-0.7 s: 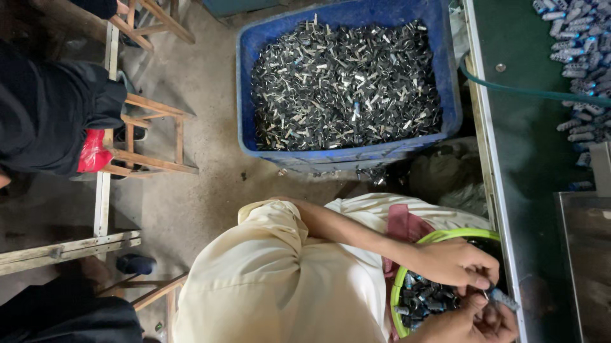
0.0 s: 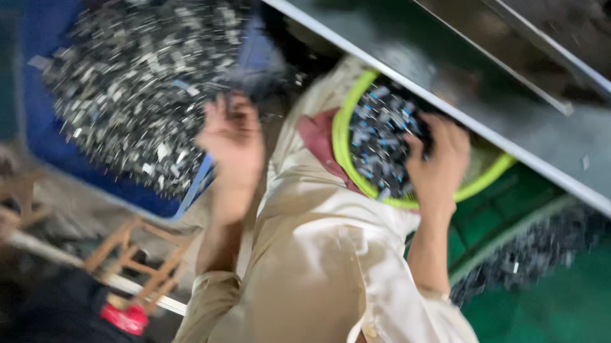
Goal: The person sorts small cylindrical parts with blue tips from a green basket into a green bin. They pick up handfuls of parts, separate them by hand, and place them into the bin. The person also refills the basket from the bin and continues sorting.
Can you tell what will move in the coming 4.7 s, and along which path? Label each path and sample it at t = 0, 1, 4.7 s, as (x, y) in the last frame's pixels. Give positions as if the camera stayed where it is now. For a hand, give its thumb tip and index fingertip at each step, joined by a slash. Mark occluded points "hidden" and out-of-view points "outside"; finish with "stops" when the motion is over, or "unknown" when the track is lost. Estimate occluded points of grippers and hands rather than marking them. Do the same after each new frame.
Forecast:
left hand: (218, 107)/(231, 100) (386, 161)/(397, 138) (359, 172)/(352, 164)
right hand: (413, 137)/(426, 119) (382, 165)/(401, 163) (509, 108)/(527, 91)

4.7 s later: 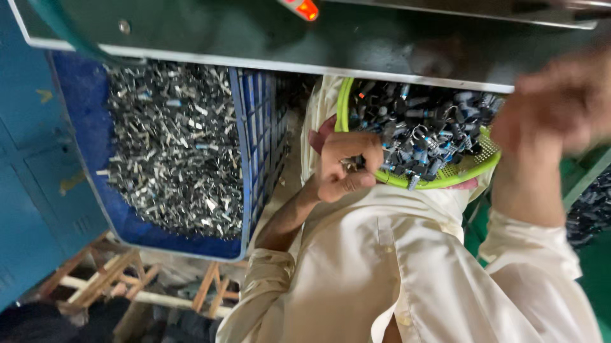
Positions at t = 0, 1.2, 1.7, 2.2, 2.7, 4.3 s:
grey cylindrical part with blue tip: (354, 164) (413, 142) hidden hidden hidden hidden
left hand: (371, 181)/(364, 171) (265, 165)/(279, 158) (382, 135)/(384, 129) (402, 117)/(415, 105) (405, 157)/(406, 142) (534, 319)/(524, 309)
right hand: (496, 70)/(517, 38) (407, 138)/(425, 127) unknown

